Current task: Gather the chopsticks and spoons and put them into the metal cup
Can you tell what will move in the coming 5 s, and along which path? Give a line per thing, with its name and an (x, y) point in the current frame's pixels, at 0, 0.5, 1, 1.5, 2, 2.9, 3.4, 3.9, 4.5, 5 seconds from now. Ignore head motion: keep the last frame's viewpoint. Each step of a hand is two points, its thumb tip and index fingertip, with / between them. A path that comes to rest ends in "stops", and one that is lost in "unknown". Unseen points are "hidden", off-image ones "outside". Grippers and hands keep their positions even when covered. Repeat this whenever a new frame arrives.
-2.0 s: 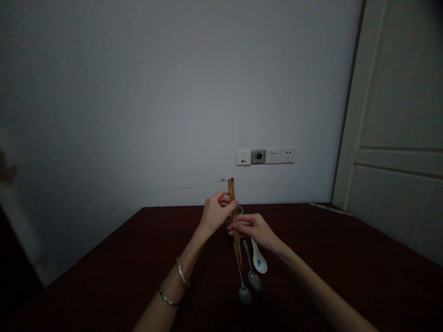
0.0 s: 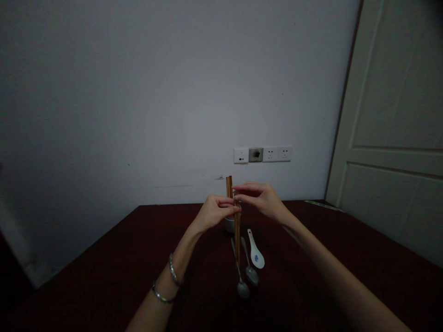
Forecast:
bunch of light wooden chopsticks: (237, 231) (239, 194) (233, 159) (232, 174) (231, 183) (234, 188) (233, 189) stops
left hand: (240, 210)/(242, 208) (227, 192)/(227, 192) (223, 156)/(223, 157) (226, 172)/(226, 172) (226, 180)/(225, 181) (227, 187)/(226, 187) (227, 189)/(228, 187) (223, 187)/(220, 183) (234, 252)/(240, 249) (234, 267)/(243, 266)
right hand: (238, 198)/(232, 190) (259, 197)/(256, 196) (275, 213)/(274, 213) (275, 214)/(274, 215) stops

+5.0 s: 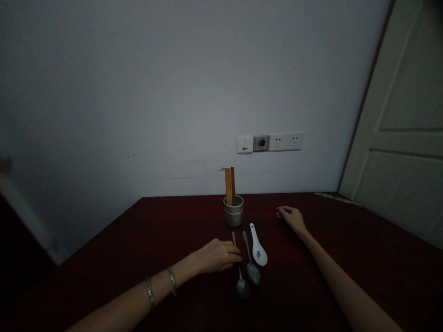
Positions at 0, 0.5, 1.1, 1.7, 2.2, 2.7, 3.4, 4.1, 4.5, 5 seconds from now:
slim long-handled metal spoon: (240, 270) (238, 260) (232, 187) (236, 188) (240, 186) (240, 170) (237, 188) stops
left hand: (233, 264)/(243, 262) (233, 258)/(238, 258) (234, 187)/(234, 186) (237, 188)/(236, 186) (239, 190)/(241, 189) (226, 185)/(218, 179) (237, 204)/(233, 193) (236, 203)/(234, 193) (236, 202)/(233, 192) (234, 199)/(232, 192)
right hand: (278, 209)/(276, 209) (278, 209)/(276, 210) (278, 209)/(275, 210) (266, 199)/(264, 199) (238, 179)/(238, 181) (239, 162)/(240, 165) (237, 184)/(237, 186) (236, 190)/(236, 192) stops

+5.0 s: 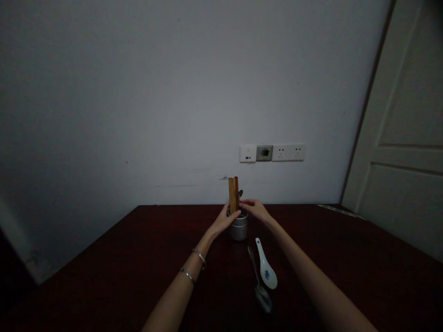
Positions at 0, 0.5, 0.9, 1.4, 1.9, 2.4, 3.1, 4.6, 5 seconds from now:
large metal spoon: (258, 283) (258, 283) (258, 283) (258, 283) (259, 281) (259, 281) (265, 271) (237, 217) (234, 205)
left hand: (240, 211)/(237, 203) (227, 200)/(222, 195) (234, 201)/(236, 196) (249, 271)/(255, 270) (253, 278)/(256, 274) (253, 275)/(254, 276) (257, 268)/(257, 268) (240, 215)/(237, 215) (236, 200)/(234, 202)
right hand: (240, 205)/(240, 203) (271, 224)/(269, 221) (282, 247)/(277, 240) (282, 247)/(276, 241) (282, 247)/(276, 241) (282, 247)/(277, 241) (281, 248)/(276, 241) (240, 235)/(236, 233) (242, 221)/(240, 218)

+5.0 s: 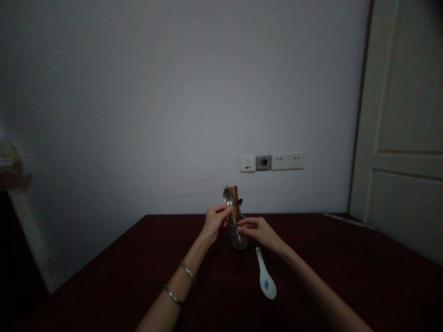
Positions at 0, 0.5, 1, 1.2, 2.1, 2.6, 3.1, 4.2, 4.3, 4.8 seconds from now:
large metal spoon: (232, 212) (233, 198) (235, 207) (235, 208) stops
white ceramic soup spoon: (265, 276) (265, 276) (265, 276) (265, 276) (265, 276) (265, 276) (265, 276) (264, 274) (262, 270) (247, 210)
left hand: (233, 207)/(232, 209) (235, 196)/(233, 197) (238, 207)/(237, 208) (237, 210)/(236, 210) (237, 216)/(235, 218) (237, 218)/(234, 220) (233, 214)/(230, 216) (227, 214)/(224, 217) (226, 214)/(223, 217) (228, 207)/(227, 215)
right hand: (239, 227)/(238, 226) (247, 226)/(249, 213) (240, 235)/(240, 219) (240, 235)/(241, 220) (240, 236)/(241, 220) (241, 236)/(241, 220) (241, 237)/(241, 219) (257, 249)/(258, 249) (257, 244)/(257, 245) (263, 202)/(264, 201)

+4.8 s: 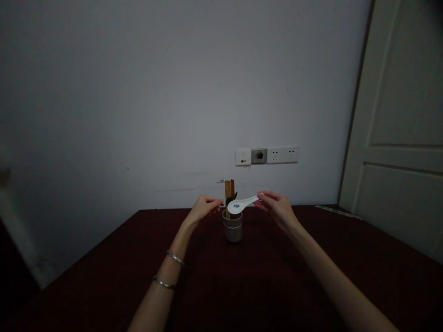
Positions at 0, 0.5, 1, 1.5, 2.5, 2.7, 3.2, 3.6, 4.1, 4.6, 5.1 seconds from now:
white ceramic soup spoon: (242, 204) (234, 198) (223, 193) (226, 200) (228, 213) stops
left hand: (223, 201)/(222, 209) (223, 195)/(223, 202) (222, 180)/(220, 184) (224, 190)/(222, 192) (228, 207)/(225, 209) (229, 209)/(226, 210) (229, 211)/(226, 213) (226, 203)/(224, 210) (213, 212)/(214, 220) (208, 223)/(210, 229) (209, 239)/(213, 238)
right hand: (258, 195)/(259, 195) (251, 199)/(254, 200) (242, 213)/(247, 200) (235, 231)/(236, 211) (235, 231)/(235, 214) (235, 231)/(235, 214) (235, 232)/(235, 214) (235, 231)/(235, 215) (235, 235)/(236, 217) (259, 232)/(259, 216) (270, 253)/(272, 239)

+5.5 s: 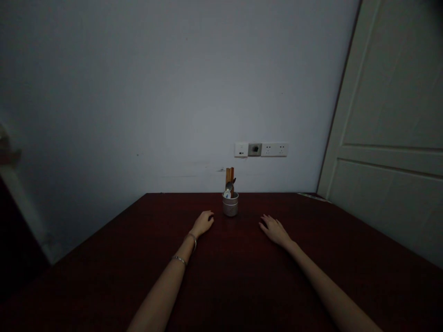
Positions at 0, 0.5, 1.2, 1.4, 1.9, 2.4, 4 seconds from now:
bunch of light wooden chopsticks: (228, 177) (228, 177) (228, 176) (229, 176) (228, 176) (220, 174) (160, 181)
large metal spoon: (230, 187) (230, 187) (229, 187) (230, 187) (229, 186) (221, 184) (161, 191)
white ceramic soup spoon: (227, 194) (227, 194) (227, 194) (227, 194) (227, 195) (221, 191) (159, 198)
metal cup: (230, 205) (230, 205) (230, 205) (231, 205) (230, 205) (225, 202) (164, 208)
left hand: (213, 219)/(215, 215) (215, 219)/(214, 211) (237, 201)/(224, 191) (237, 201)/(228, 194) (236, 202)/(228, 194) (229, 197)/(221, 190) (168, 204)/(161, 200)

